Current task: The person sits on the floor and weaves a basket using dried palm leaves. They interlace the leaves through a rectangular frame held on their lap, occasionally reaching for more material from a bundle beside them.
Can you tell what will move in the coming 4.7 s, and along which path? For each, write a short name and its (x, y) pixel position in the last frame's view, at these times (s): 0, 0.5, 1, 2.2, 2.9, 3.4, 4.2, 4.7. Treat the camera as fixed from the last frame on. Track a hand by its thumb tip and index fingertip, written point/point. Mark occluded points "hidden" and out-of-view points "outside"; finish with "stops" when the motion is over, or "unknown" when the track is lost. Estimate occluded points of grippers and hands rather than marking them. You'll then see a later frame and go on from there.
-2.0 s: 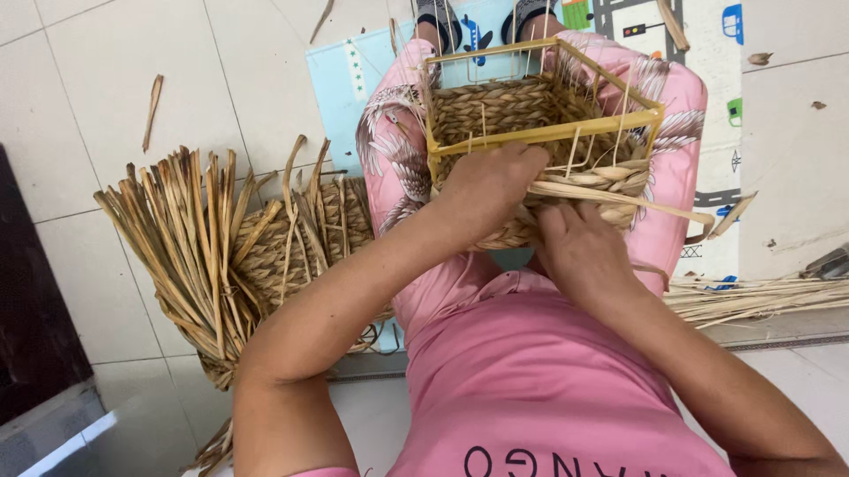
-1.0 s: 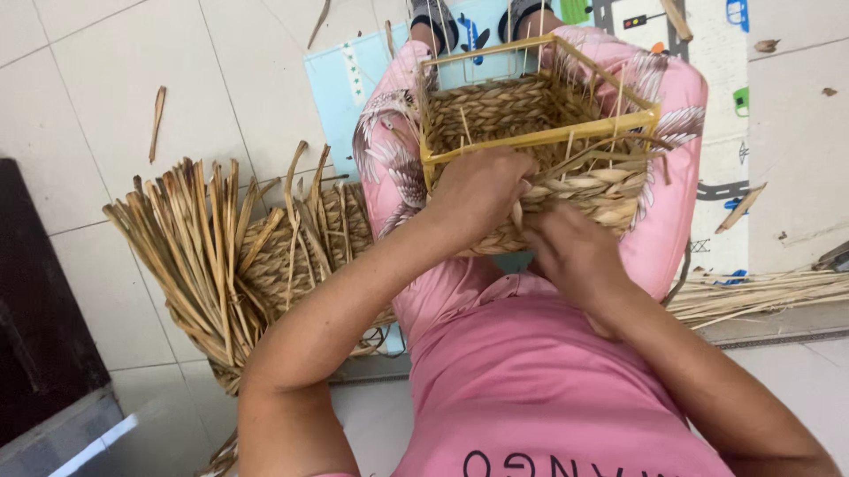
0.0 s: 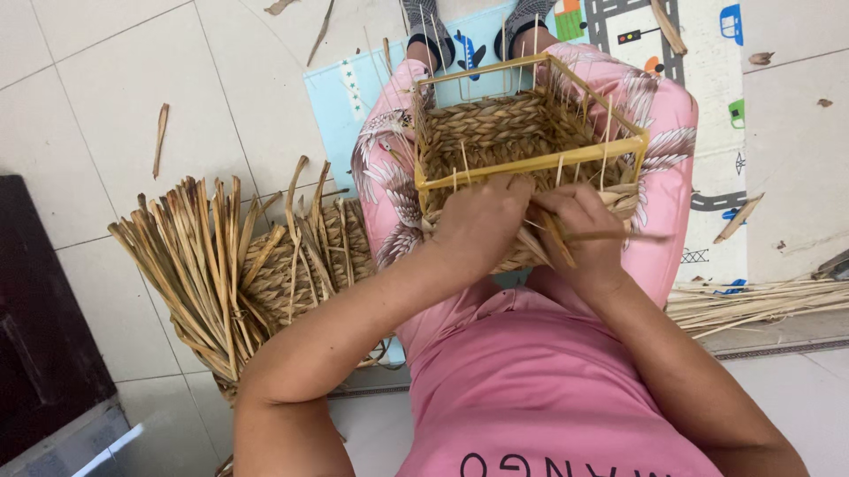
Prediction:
woven basket with yellow rectangular frame: (527, 159) (523, 152) (522, 170) (521, 170) (518, 175) (518, 174) (513, 173) (514, 166)
left hand: (510, 210)/(516, 195) (511, 213)/(515, 200) (509, 218)/(516, 218) (497, 218)/(514, 222) (517, 193)/(521, 193) (522, 213)/(509, 220) (554, 199)/(547, 212) (516, 92)/(521, 76)
right hand: (541, 212)/(543, 197) (529, 232)/(527, 210) (522, 243)/(518, 215) (514, 240)/(512, 222) (570, 237)/(572, 210) (560, 235)/(566, 212) (583, 217)/(575, 186) (569, 203)/(564, 194)

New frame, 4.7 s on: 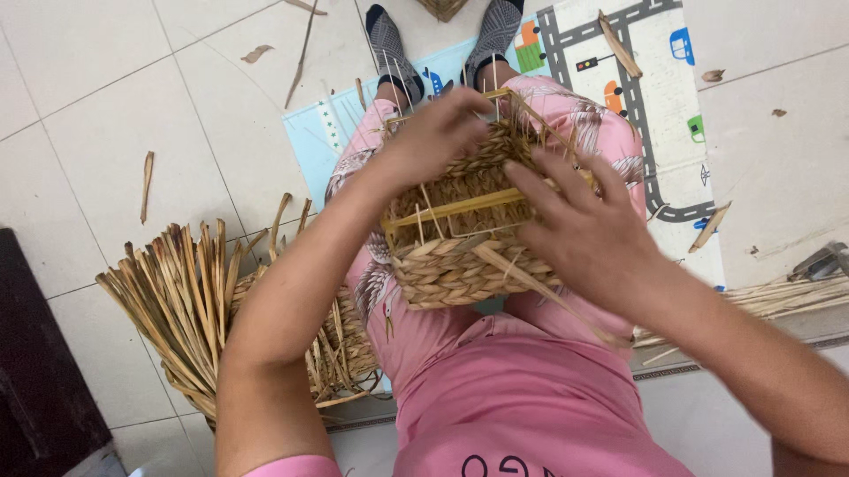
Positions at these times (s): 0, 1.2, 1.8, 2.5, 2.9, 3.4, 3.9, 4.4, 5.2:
woven basket with yellow rectangular frame: (484, 205) (481, 196) (481, 193) (474, 196) (478, 193) (478, 192) (472, 194) (477, 192) (483, 186)
long dried palm leaf strip: (275, 238) (275, 238) (275, 238) (275, 238) (275, 238) (275, 238) (275, 238) (275, 238) (310, 265)
left hand: (485, 130)/(490, 114) (500, 219)/(498, 204) (491, 223)/(498, 210) (509, 213)/(509, 202) (521, 220)/(525, 205) (517, 220)/(518, 212) (515, 212)/(520, 203) (530, 204)/(530, 196) (336, 294)/(331, 294)
right hand: (539, 240)/(534, 231) (548, 225)/(537, 214) (521, 237)/(519, 230) (557, 225)/(559, 212) (557, 228)/(554, 213) (537, 203)/(535, 186) (562, 218)/(561, 206) (569, 203)/(582, 201) (557, 231)/(567, 221)

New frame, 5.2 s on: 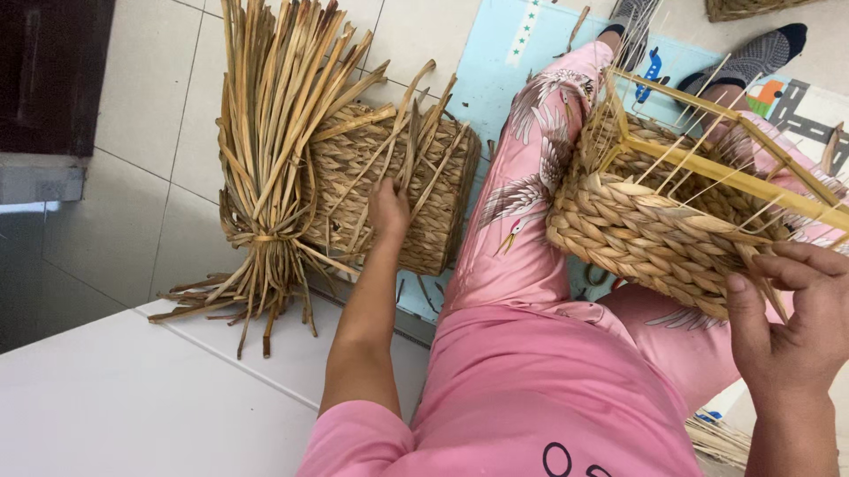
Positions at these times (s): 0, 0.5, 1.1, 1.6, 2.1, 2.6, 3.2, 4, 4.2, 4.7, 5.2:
woven basket with yellow rectangular frame: (696, 199) (701, 200) (702, 199) (713, 206) (713, 206) (713, 206) (713, 206) (708, 198) (715, 200) (727, 195) (698, 189)
long dried palm leaf strip: (391, 148) (393, 150) (378, 168) (602, 283) (639, 241) (798, 314) outside outside outside outside (834, 311)
left hand: (404, 191)/(399, 187) (401, 174)/(396, 167) (388, 174)/(384, 173) (578, 256)/(576, 244) (452, 150)/(454, 141) (578, 222)/(587, 209) (732, 303)/(734, 289) (741, 246)/(759, 239) (732, 268)/(744, 263) (766, 236)/(779, 227) (748, 252)/(747, 239)
right hand: (742, 285)/(765, 283) (718, 295)/(740, 290) (696, 290)/(718, 286) (614, 306)/(624, 279) unknown

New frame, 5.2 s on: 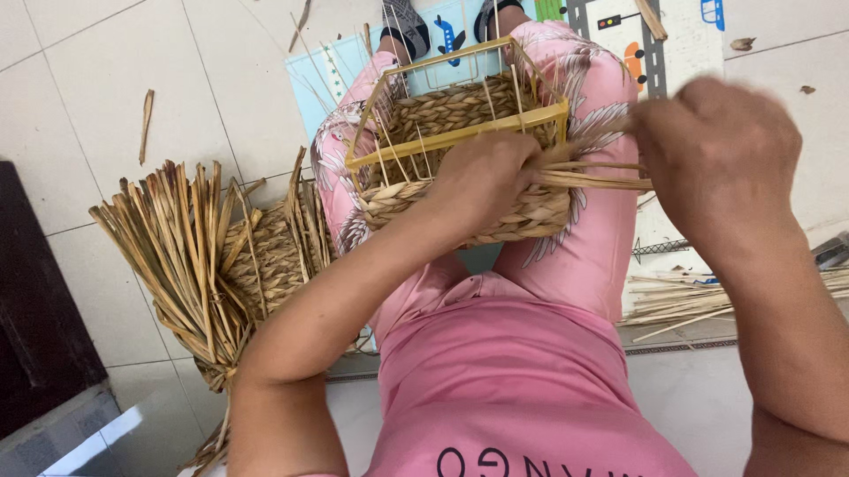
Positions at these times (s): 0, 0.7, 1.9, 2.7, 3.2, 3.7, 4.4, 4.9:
long dried palm leaf strip: (624, 182) (658, 191) (634, 253) (678, 94) (698, 129) (677, 289) (672, 177) (674, 172)
left hand: (531, 174)/(526, 163) (521, 178)/(526, 165) (545, 165)/(551, 153) (552, 169)/(544, 158) (551, 158)/(562, 140) (541, 165)/(538, 143) (553, 157)/(551, 151) (541, 158)/(536, 143)
right hand: (619, 139)/(637, 133) (538, 171)/(544, 160) (620, 179)/(622, 168) (577, 183)/(591, 166) (599, 153)/(595, 136) (561, 150)/(559, 139) (572, 153)/(564, 133) (582, 143)/(583, 126)

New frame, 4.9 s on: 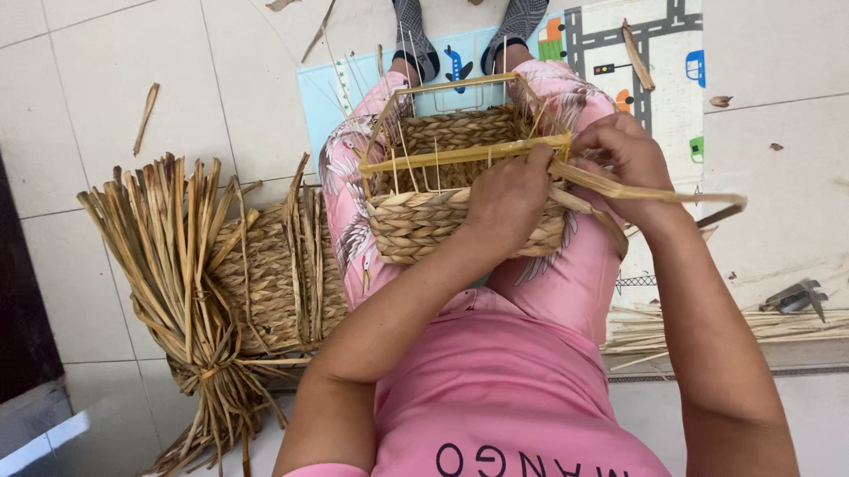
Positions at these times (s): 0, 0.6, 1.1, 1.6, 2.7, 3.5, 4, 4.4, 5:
long dried palm leaf strip: (663, 196) (609, 165) (607, 166) (667, 160) (587, 172) (588, 172) (601, 177) (612, 182) (609, 232)
left hand: (541, 175)/(537, 161) (555, 181)/(541, 158) (554, 180)/(544, 169) (552, 180)/(546, 169) (550, 180)/(548, 168) (552, 177)/(551, 174) (598, 186)/(605, 173) (601, 173)/(602, 165) (530, 199)/(526, 195)
right hand: (579, 165)/(581, 149) (625, 136)/(626, 124) (642, 132)/(635, 101) (715, 109)/(720, 89) (583, 166)/(579, 162) (611, 174)/(601, 148) (604, 191)/(615, 197) (611, 212)/(620, 192) (680, 109)/(672, 106)

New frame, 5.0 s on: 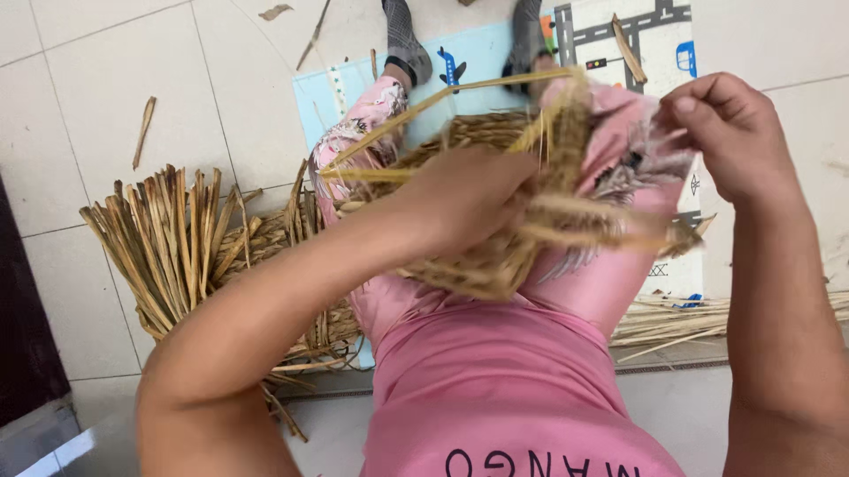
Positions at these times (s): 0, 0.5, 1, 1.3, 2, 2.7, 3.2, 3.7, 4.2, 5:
woven basket with yellow rectangular frame: (464, 186) (513, 215) (506, 164) (507, 161) (511, 161) (508, 163) (507, 164) (516, 161) (515, 155) (506, 162)
long dried palm leaf strip: (604, 238) (545, 412) (512, 287) (484, 271) (465, 260) (440, 244) (549, 233) (539, 227) (584, 216) (580, 245)
left hand: (523, 206)/(519, 202) (450, 335)/(449, 328) (382, 206)/(379, 201) (384, 207)/(386, 195) (388, 207)/(387, 198) (407, 195)/(401, 185) (418, 199)/(419, 191) (407, 204)/(407, 192) (419, 192)/(417, 189) (427, 187)/(426, 180)
right hand: (672, 110)/(665, 107) (706, 137)/(696, 120) (620, 187)/(648, 155) (493, 229)/(493, 204) (406, 214)/(400, 206) (442, 236)/(440, 219) (434, 224)/(422, 208) (425, 215)/(418, 202) (452, 201)/(447, 188) (440, 210)/(430, 198)

